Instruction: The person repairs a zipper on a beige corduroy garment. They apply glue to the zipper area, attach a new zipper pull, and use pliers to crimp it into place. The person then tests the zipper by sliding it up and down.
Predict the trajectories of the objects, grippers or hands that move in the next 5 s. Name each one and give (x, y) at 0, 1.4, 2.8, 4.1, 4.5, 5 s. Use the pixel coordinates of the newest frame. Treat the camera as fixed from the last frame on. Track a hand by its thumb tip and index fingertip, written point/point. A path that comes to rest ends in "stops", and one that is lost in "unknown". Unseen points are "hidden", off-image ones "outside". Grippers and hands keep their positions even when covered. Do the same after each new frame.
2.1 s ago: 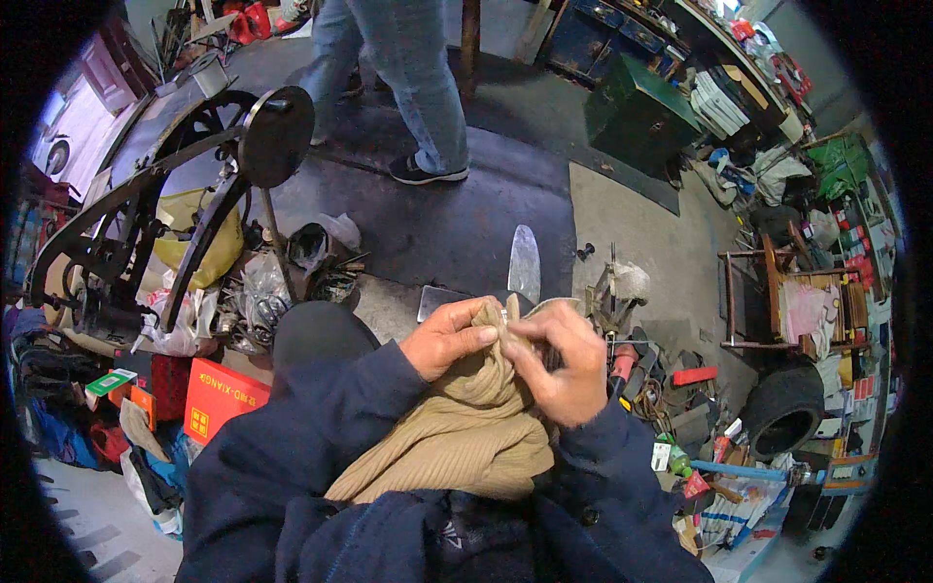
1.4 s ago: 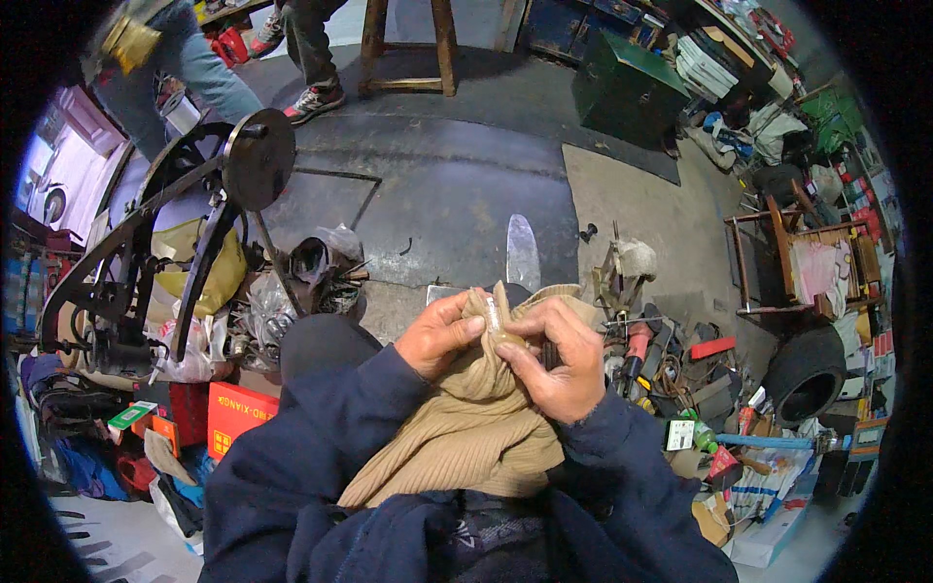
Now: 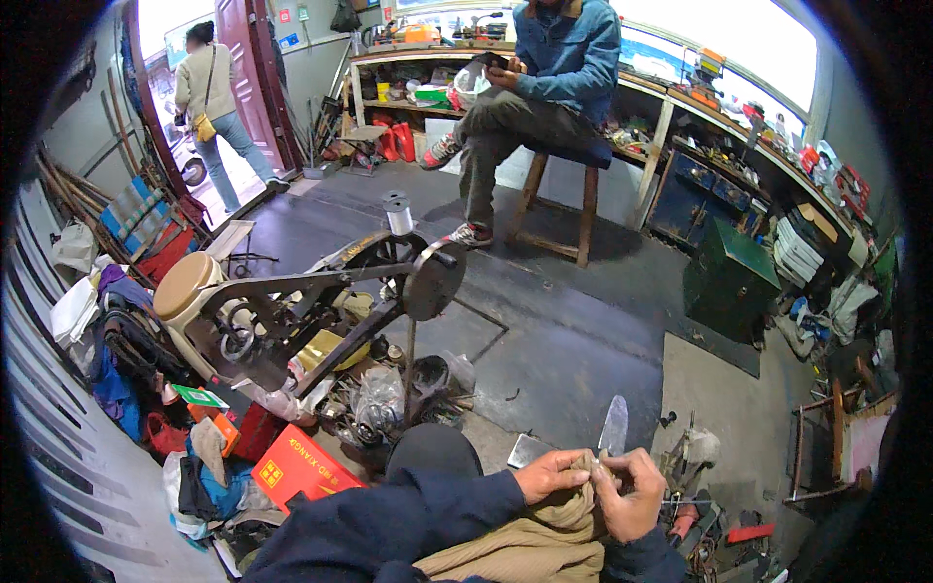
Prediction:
beige ribbed garment: (539, 544) (554, 525) (536, 542) (547, 542) (535, 549) (516, 523)
left hand: (587, 477)/(600, 476) (592, 472)/(613, 463) (578, 472)/(589, 469) (583, 471)/(594, 468) (587, 477)/(599, 451) (470, 382)/(458, 378)
right hand: (598, 478)/(610, 472) (603, 469)/(609, 465) (590, 479)/(598, 474) (625, 459)/(625, 455) (598, 465)/(610, 459) (601, 462)/(602, 462)

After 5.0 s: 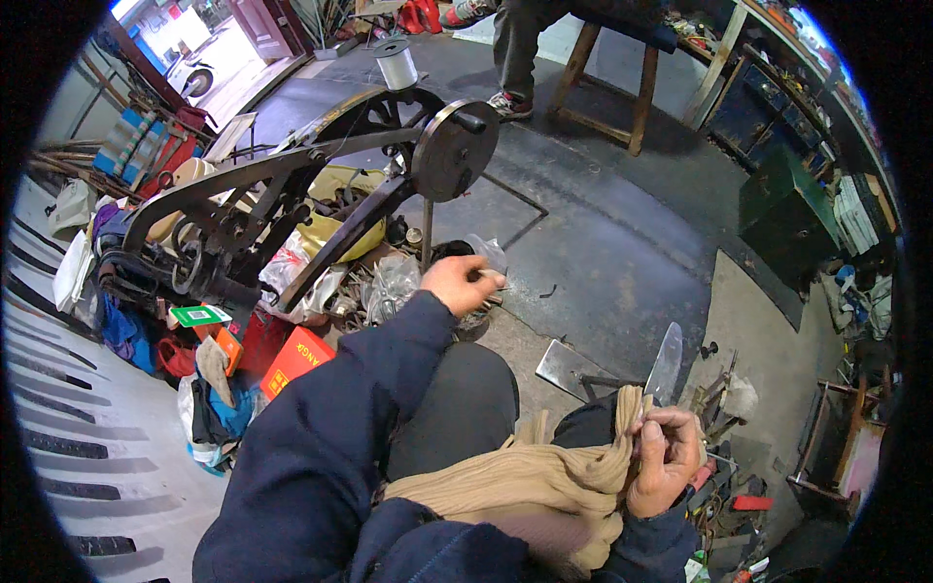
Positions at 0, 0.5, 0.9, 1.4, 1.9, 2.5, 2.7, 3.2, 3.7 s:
beige ribbed garment: (536, 485) (541, 483) (579, 514) (582, 516) (530, 539) (529, 511) (493, 512) (481, 513) (484, 518)
left hand: (499, 282)/(485, 275) (460, 314)/(467, 307) (531, 509)/(556, 459) (529, 543)/(547, 503) (449, 543)/(471, 513) (451, 518)/(474, 495) (391, 484)/(405, 459) (408, 530)/(404, 501) (406, 535)/(405, 521)
right hand: (650, 426)/(651, 423) (647, 427)/(648, 423) (696, 443)/(693, 434) (575, 549)/(589, 519) (585, 524)/(570, 496) (512, 515)/(508, 507) (540, 502)/(530, 488) (544, 498)/(562, 518) (454, 536)/(449, 529)

